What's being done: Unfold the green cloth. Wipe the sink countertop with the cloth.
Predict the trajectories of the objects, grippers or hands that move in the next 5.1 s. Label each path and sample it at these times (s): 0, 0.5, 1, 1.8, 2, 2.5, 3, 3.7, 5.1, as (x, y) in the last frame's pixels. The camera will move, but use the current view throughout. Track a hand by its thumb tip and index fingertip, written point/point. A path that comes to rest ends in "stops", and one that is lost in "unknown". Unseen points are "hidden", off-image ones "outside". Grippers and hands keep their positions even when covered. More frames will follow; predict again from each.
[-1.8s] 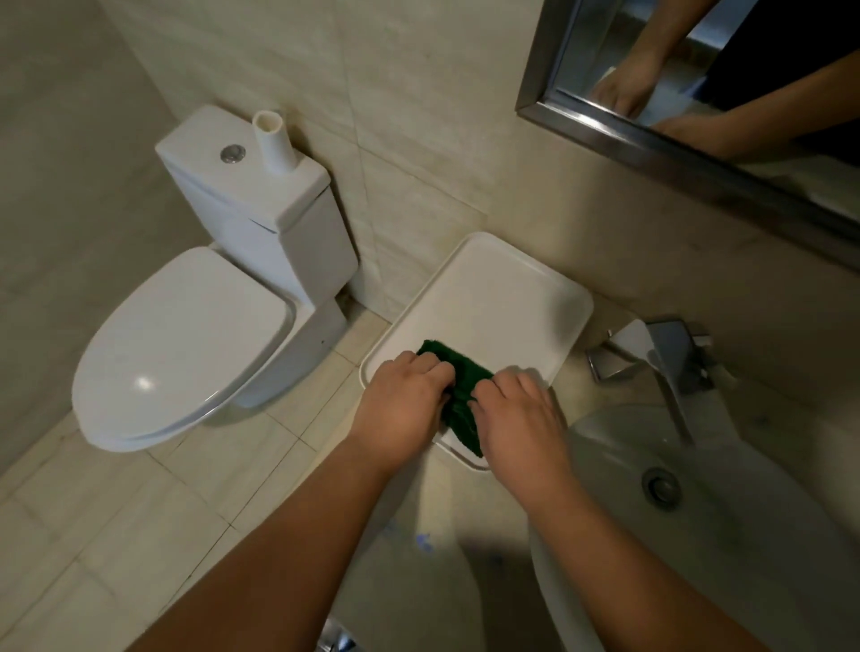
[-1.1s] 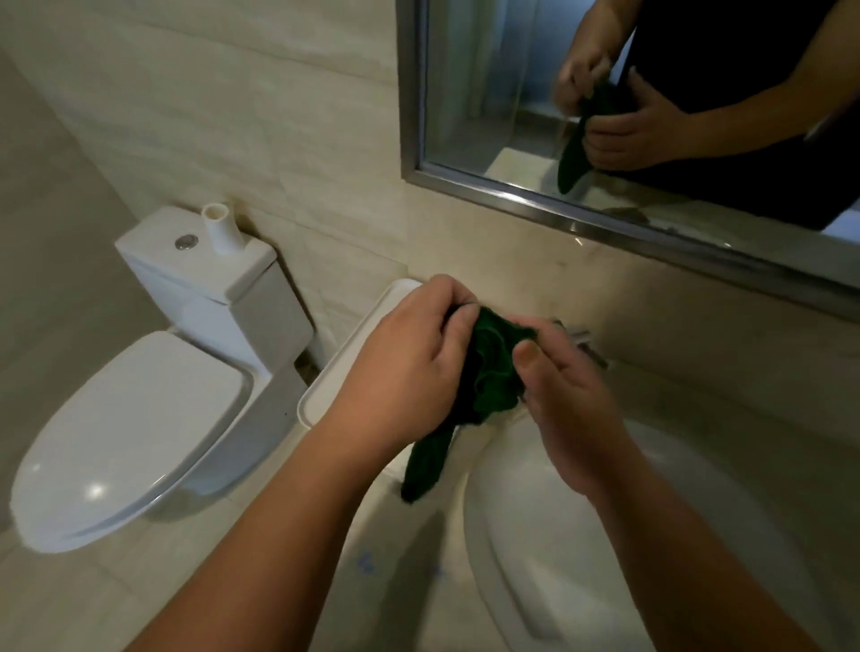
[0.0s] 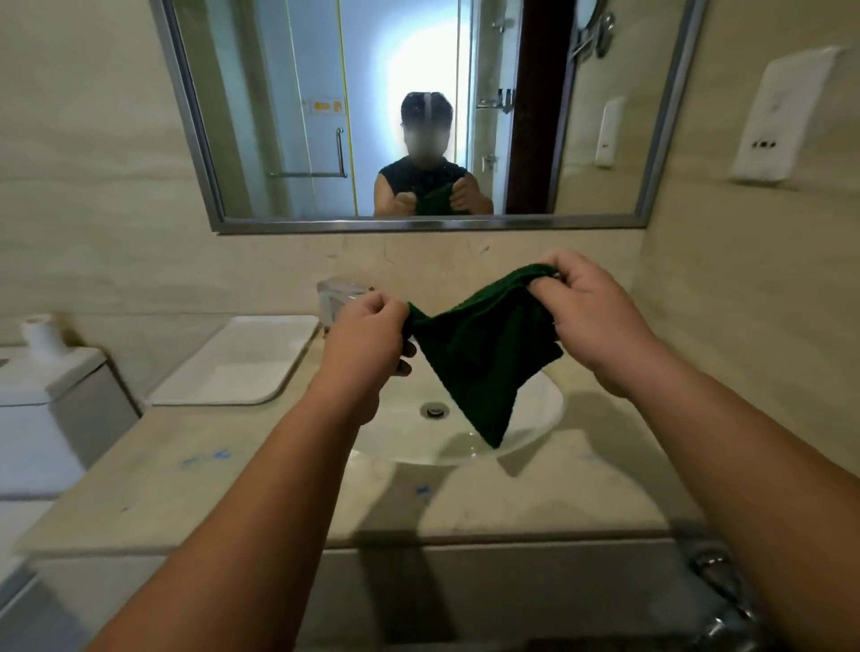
green cloth: (489, 347) (549, 370) (507, 357) (488, 361) (481, 341) (655, 335) (771, 427) (696, 413) (505, 426)
left hand: (400, 311)/(414, 324) (529, 310)/(537, 302) (522, 303)/(509, 324) (529, 204)/(538, 215) (517, 165)/(527, 169) (638, 321)/(623, 307) (690, 425)/(674, 421) (612, 494)/(559, 417) (528, 535)/(490, 484)
right hand: (529, 277)/(520, 286) (526, 280)/(536, 268) (570, 236)/(559, 257) (549, 249)/(545, 285) (498, 298)/(498, 282) (661, 221)/(634, 232) (781, 369)/(765, 348) (695, 429)/(694, 404) (525, 444)/(514, 425)

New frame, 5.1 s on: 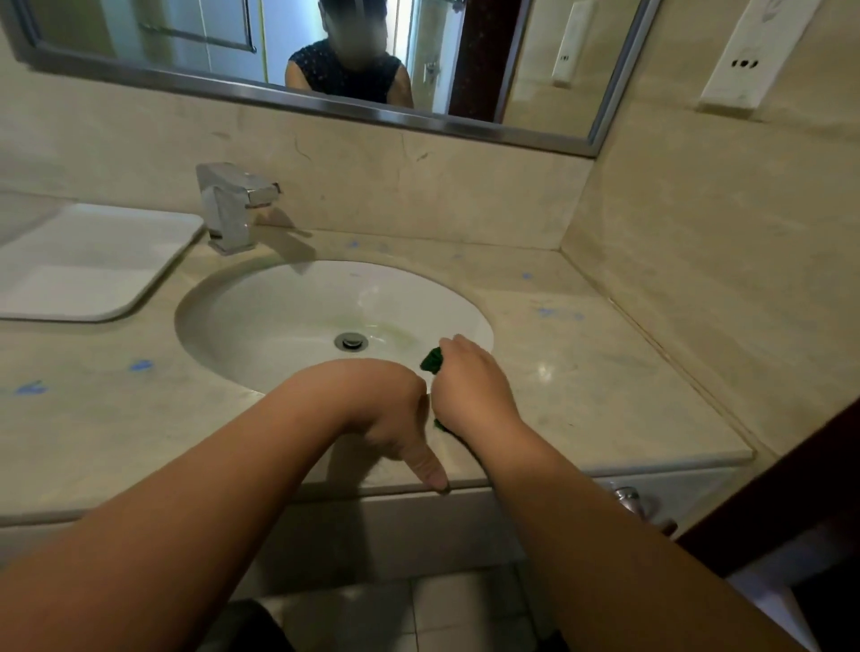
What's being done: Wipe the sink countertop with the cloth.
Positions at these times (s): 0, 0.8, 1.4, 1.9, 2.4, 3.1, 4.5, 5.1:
green cloth: (433, 362) (530, 340) (634, 384) (595, 343) (495, 320) (574, 297) (513, 262) (525, 299)
left hand: (451, 484)/(411, 425) (521, 443)/(453, 427) (552, 398)/(492, 362) (537, 394)/(497, 332) (533, 387)/(466, 367) (526, 364)/(514, 310) (425, 292)/(442, 257) (438, 311)/(469, 275)
right hand: (453, 382)/(442, 361) (541, 363)/(530, 355) (636, 362)/(625, 348) (597, 322)/(589, 322) (492, 291)/(463, 270) (588, 309)/(586, 292) (528, 233)/(507, 213) (530, 321)/(519, 299)

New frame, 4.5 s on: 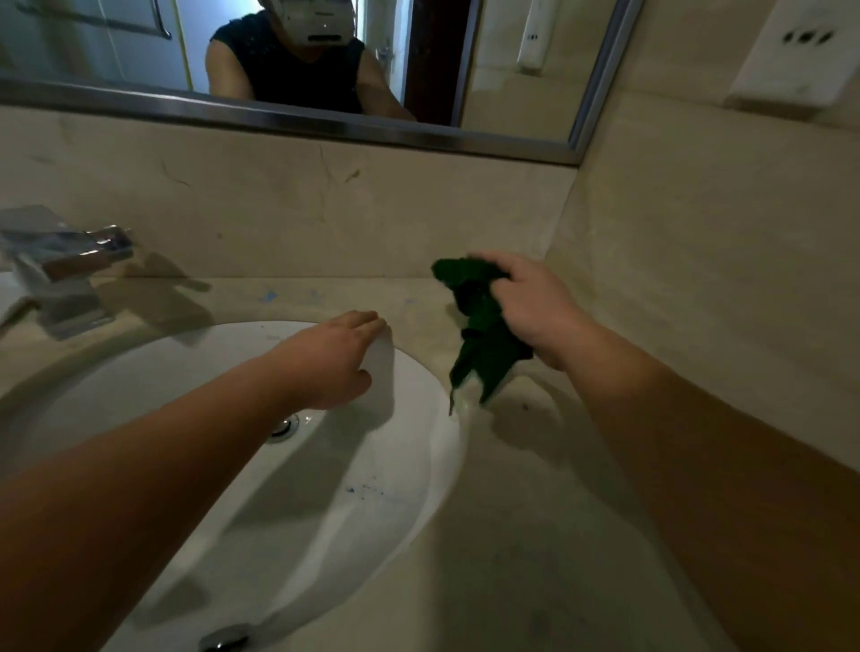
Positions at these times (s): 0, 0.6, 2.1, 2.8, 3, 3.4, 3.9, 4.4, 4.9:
green cloth: (481, 323) (501, 374) (388, 325) (497, 324) (428, 314) (421, 316) (383, 296) (328, 293) (319, 275)
left hand: (363, 370)/(385, 313) (382, 396)/(423, 338) (327, 351)/(348, 310) (355, 356)/(384, 321) (353, 357)/(383, 319) (299, 336)/(316, 301) (161, 364)/(189, 307) (145, 363)/(185, 308) (73, 373)/(120, 346)
right hand: (500, 283)/(470, 254) (508, 409)/(492, 370) (404, 320)/(385, 283) (497, 314)/(503, 296) (435, 310)/(433, 291) (427, 289)/(391, 283) (385, 306)/(385, 271) (338, 293)/(324, 274) (331, 268)/(307, 246)

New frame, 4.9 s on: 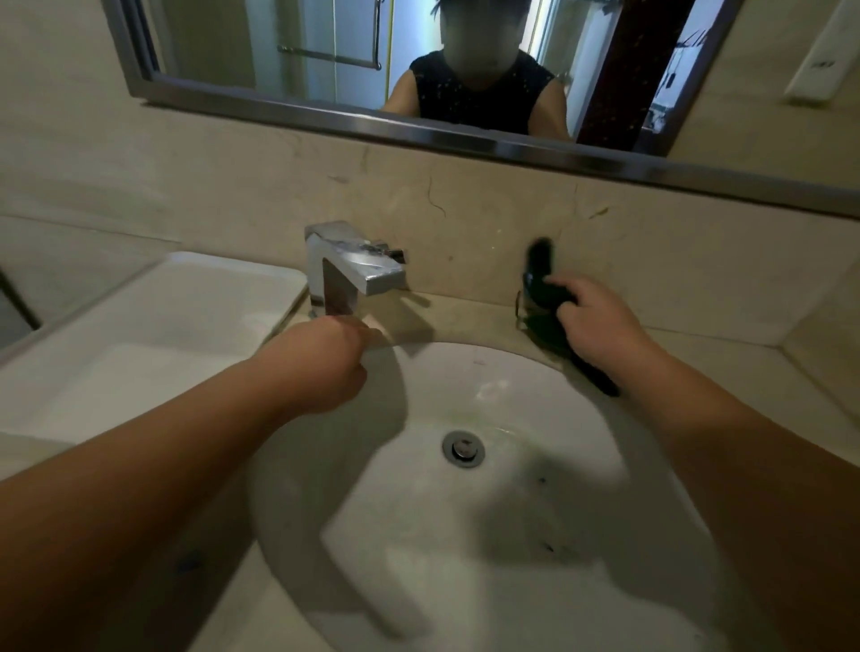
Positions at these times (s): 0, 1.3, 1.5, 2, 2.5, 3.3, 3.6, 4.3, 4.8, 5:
green cloth: (550, 313) (631, 402) (678, 429) (721, 614) outside outside outside outside outside outside
left hand: (349, 372)/(371, 351) (362, 393)/(385, 342) (419, 428)/(426, 361) outside/(694, 615) outside/(685, 615) outside/(676, 623) outside/(674, 639) outside/(666, 635) outside outside
right hand: (567, 308)/(541, 282) (637, 406)/(643, 376) (680, 431)/(691, 382) (783, 619)/(701, 538) outside outside outside/(735, 598) outside/(691, 595) outside outside

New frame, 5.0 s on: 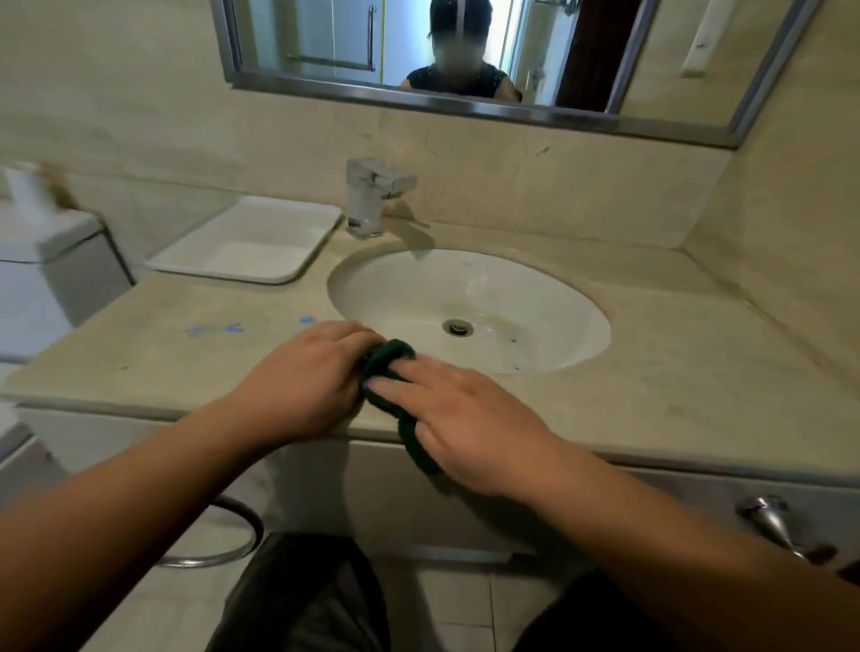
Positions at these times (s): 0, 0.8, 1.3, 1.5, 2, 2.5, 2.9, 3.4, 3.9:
green cloth: (396, 390) (512, 365) (394, 314) (318, 268) (125, 338) (322, 335) (112, 262) (246, 356) (464, 377)
left hand: (365, 378)/(379, 355) (395, 357)/(401, 328) (431, 295)/(421, 271) (330, 277)/(333, 232) (171, 348)/(141, 318) (400, 335)/(406, 314) (82, 229)/(126, 209) (261, 362)/(278, 318) (479, 363)/(504, 340)
right hand: (420, 415)/(370, 379) (529, 362)/(497, 347) (431, 248)/(408, 258) (416, 257)/(401, 281) (381, 344)/(381, 351) (444, 319)/(430, 328) (362, 311)/(377, 336) (404, 305)/(398, 317) (485, 290)/(480, 311)

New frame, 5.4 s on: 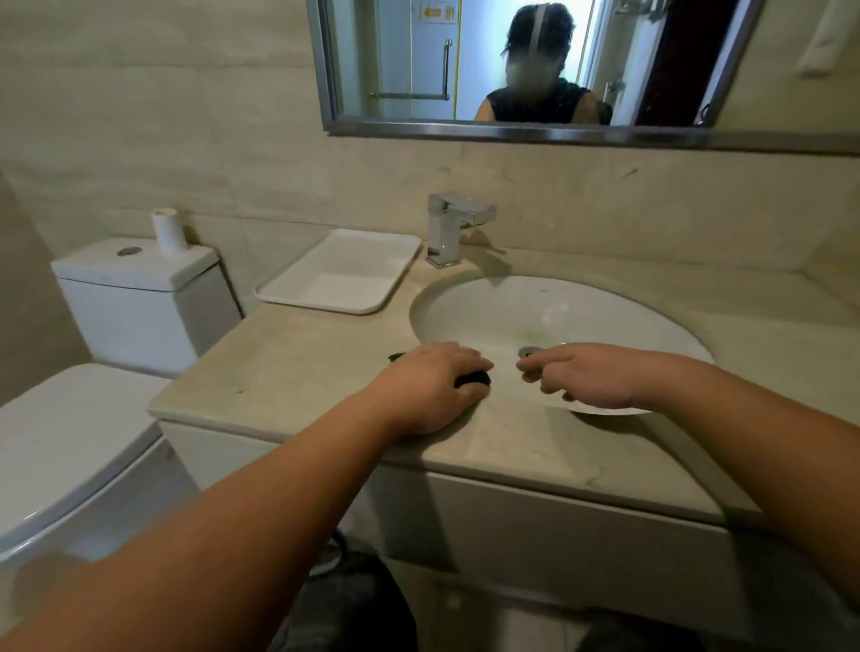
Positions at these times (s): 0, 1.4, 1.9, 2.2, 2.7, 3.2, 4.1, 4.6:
green cloth: (465, 376) (642, 372) (652, 392) (779, 467) (725, 391) (747, 399) (567, 401) (478, 281)
left hand: (487, 383)/(495, 358) (651, 330)/(652, 324) (650, 389)/(641, 380) (781, 465)/(775, 436) (746, 383)/(731, 365) (776, 421)/(780, 389) (569, 382)/(576, 381) (490, 271)/(483, 253)
right hand: (546, 378)/(521, 371) (710, 359)/(697, 377) (731, 358)/(738, 396) (768, 348)/(748, 376) (780, 350)/(757, 376) (821, 369)/(798, 391) (607, 320)/(605, 344) (508, 224)/(507, 230)

